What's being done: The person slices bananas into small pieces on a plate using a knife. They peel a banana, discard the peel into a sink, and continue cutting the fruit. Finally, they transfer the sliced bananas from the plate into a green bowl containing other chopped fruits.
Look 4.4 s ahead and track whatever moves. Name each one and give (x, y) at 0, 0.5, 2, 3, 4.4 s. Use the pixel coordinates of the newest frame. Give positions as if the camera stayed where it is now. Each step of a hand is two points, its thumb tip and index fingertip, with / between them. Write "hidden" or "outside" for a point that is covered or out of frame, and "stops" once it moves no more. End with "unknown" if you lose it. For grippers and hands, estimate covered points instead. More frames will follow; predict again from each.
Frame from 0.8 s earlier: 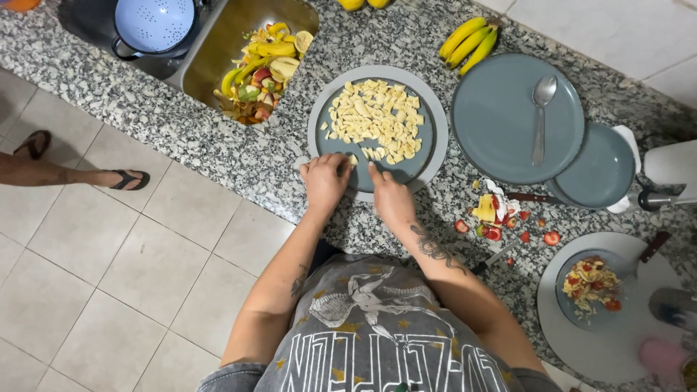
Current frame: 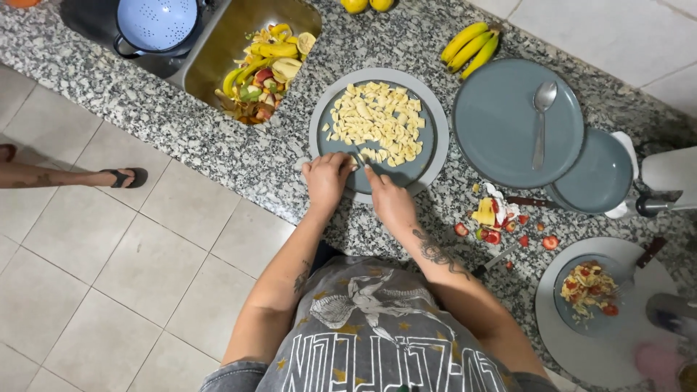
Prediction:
metal spoon: (541, 120) (541, 120) (541, 120) (541, 120) (570, 113)
small yellow-handled knife: (363, 160) (361, 158) (365, 164) (400, 154) (583, 126)
left hand: (352, 166)/(348, 159) (353, 171)/(346, 161) (343, 168)/(339, 164) (390, 158)/(389, 154) (343, 161)/(345, 146)
right hand: (377, 188)/(369, 169) (376, 189)/(368, 170) (376, 196)/(369, 175) (404, 164)/(408, 156) (574, 151)/(581, 145)

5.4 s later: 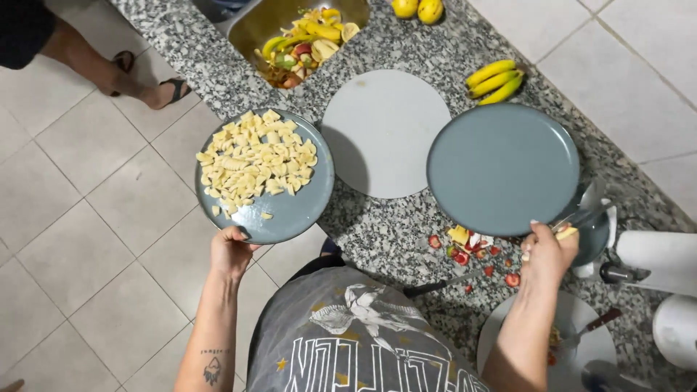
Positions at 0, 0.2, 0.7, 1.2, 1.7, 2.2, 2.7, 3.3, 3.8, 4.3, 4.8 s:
gray cutting plate: (265, 176) (241, 171) (288, 166) (422, 166) (473, 167) (458, 165) (461, 171) (460, 168) (462, 174) (465, 172) (462, 183)
large empty gray plate: (502, 169) (434, 167) (377, 153) (387, 150) (400, 147) stops
metal spoon: (582, 204) (518, 183) (416, 168) (568, 216) (539, 237) (561, 183) (517, 203) (564, 191) (528, 187) (524, 209) (546, 175)
small yellow-handled knife: (583, 220) (526, 193) (430, 171) (591, 271) (540, 253) (565, 198) (532, 231) (573, 217) (559, 219) (548, 240) (571, 215)
pile of banana slices: (257, 159) (231, 154) (283, 147) (427, 145) (479, 146) (464, 142) (469, 146) (464, 139) (465, 140) (464, 135) (458, 146)
left hand: (244, 239)/(247, 212) (223, 230)/(231, 213) (253, 227)/(255, 218) (380, 200)/(388, 183) (433, 189)/(436, 179) (417, 182)/(422, 174) (424, 189)/(430, 181) (420, 187)/(427, 180) (425, 191)/(431, 182) (428, 189)/(435, 180) (423, 196)/(429, 187)
right hand: (532, 224)/(554, 235) (481, 204)/(500, 201) (403, 185)/(419, 190) (569, 261)/(577, 272) (532, 244)/(537, 254) (571, 209)/(571, 215) (529, 226)/(527, 240) (567, 215)/(570, 234) (534, 212)/(547, 226) (534, 231)/(544, 253) (549, 207)/(562, 222)

